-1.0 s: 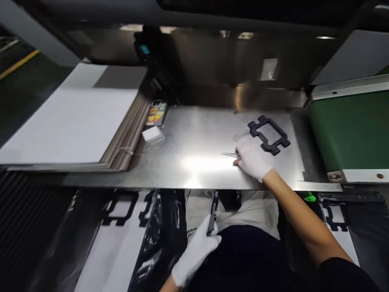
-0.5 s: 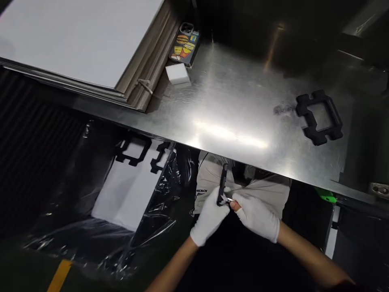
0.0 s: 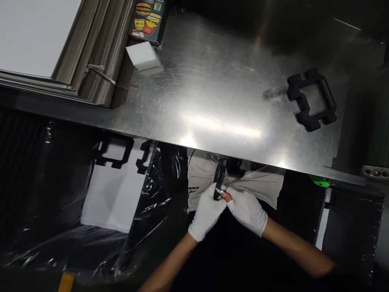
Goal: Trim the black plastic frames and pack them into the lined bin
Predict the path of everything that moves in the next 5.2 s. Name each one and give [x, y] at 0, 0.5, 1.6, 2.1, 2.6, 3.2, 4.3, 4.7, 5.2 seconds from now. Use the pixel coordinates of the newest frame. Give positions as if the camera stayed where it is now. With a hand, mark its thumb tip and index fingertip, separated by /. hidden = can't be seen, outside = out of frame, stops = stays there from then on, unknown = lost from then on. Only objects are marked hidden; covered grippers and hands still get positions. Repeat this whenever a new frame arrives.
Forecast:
black plastic frame: [219, 178] [221, 179] [216, 180] [204, 190] [195, 183] [206, 188] [207, 184] [202, 125] [211, 110]
slim trimming knife: [224, 193] [225, 192] [239, 184] [234, 168] [232, 186] [229, 205] [249, 188] [288, 152] [221, 135]
left hand: [226, 197]/[226, 194] [229, 195]/[226, 196] [220, 198]/[223, 193] [183, 191]/[182, 205] [215, 189]/[211, 191] [226, 204]/[214, 199] [215, 197]/[210, 214] [156, 99]/[213, 150] [204, 119]/[213, 132]
right hand: [224, 194]/[222, 196] [226, 193]/[225, 198] [234, 186]/[236, 189] [225, 170]/[225, 175] [228, 191]/[224, 195] [230, 206]/[235, 210] [249, 193]/[251, 202] [285, 136]/[280, 142] [228, 139]/[225, 135]

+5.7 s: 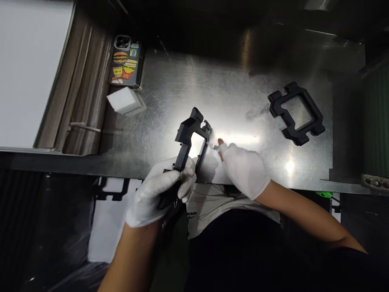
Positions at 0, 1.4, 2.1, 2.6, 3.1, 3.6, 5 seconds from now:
black plastic frame: [189, 152] hidden [159, 226] [174, 220] [176, 222] stops
slim trimming knife: [218, 148] [238, 155] stops
white sponge block: [123, 101] [123, 101] [184, 151] [179, 205] [179, 220] [179, 218] [174, 227]
right hand: [223, 154]/[222, 148] [175, 171]/[173, 181] [179, 166]/[173, 155] [178, 223]/[162, 210] [180, 226]/[165, 210] [179, 227]/[167, 210] [173, 246]/[153, 235]

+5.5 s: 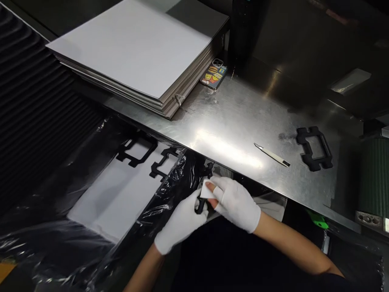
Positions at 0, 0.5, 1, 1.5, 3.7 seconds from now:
black plastic frame: [203, 190] [204, 189] [203, 190] [203, 193] [132, 210]
white sponge block: [208, 190] [203, 198] [211, 189] [203, 190] [200, 99]
left hand: [209, 210]/[210, 202] [209, 210]/[210, 203] [206, 211]/[209, 205] [206, 216]/[210, 207] [123, 164]/[124, 165]
right hand: [205, 208]/[200, 193] [205, 210]/[197, 195] [209, 201]/[205, 181] [205, 207]/[193, 191] [301, 159]/[306, 156]

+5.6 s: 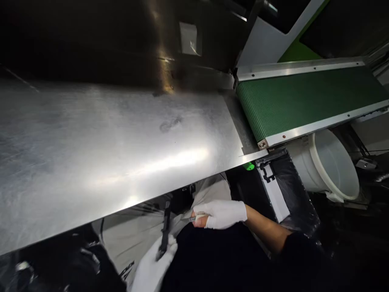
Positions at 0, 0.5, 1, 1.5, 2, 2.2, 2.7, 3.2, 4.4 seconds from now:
black plastic frame: [165, 230] [172, 229] [170, 228] [171, 227] [171, 227] [171, 227] [153, 247] [149, 248] [100, 258]
slim trimming knife: [194, 217] [181, 240] [182, 243] [182, 242] [181, 242] [181, 242] [189, 242] [187, 250] [204, 199]
left hand: [175, 244]/[172, 245] [181, 251]/[182, 249] [180, 248]/[180, 249] [181, 246]/[179, 251] [181, 246]/[177, 254] [182, 243]/[179, 251] [178, 252]/[167, 256] [174, 251]/[167, 261] outside/[126, 290]
right hand: [195, 224]/[196, 224] [179, 242]/[186, 242] [177, 244]/[184, 244] [177, 244]/[185, 246] [178, 242]/[184, 243] [178, 242]/[185, 244] [183, 245]/[197, 247] [184, 252]/[194, 248] [200, 202]/[202, 210]

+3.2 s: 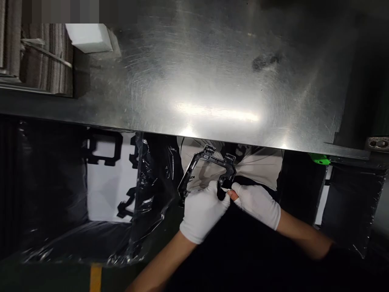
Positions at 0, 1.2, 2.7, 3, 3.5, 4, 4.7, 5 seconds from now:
black plastic frame: [207, 174] [189, 166] [173, 102] [176, 97] [180, 99] [187, 97] [175, 117] [168, 124]
slim trimming knife: [229, 191] [263, 164] [209, 133] [203, 127] [202, 125] [201, 125] [249, 96] [249, 96]
left hand: [223, 188]/[216, 190] [152, 171]/[199, 199] [170, 122]/[178, 124] [179, 125]/[174, 132] [183, 128]/[181, 134] [189, 132]/[181, 137] [117, 146]/[134, 150] [121, 154]/[138, 155]
right hand: [229, 193]/[235, 195] [266, 167]/[259, 173] [218, 131]/[218, 129] [213, 126]/[211, 122] [217, 124]/[216, 127] [227, 126]/[218, 127] unknown

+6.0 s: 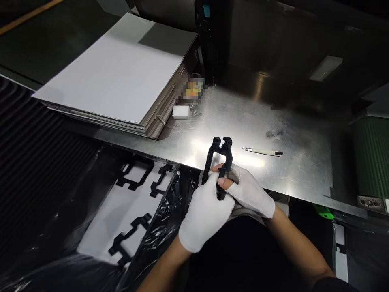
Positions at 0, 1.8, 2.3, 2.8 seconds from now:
black plastic frame: [218, 166] outside [337, 288] hidden
right hand: [216, 180]/[211, 173] [349, 279]/[351, 282] [330, 282]/[333, 285] [344, 271]/[336, 262]

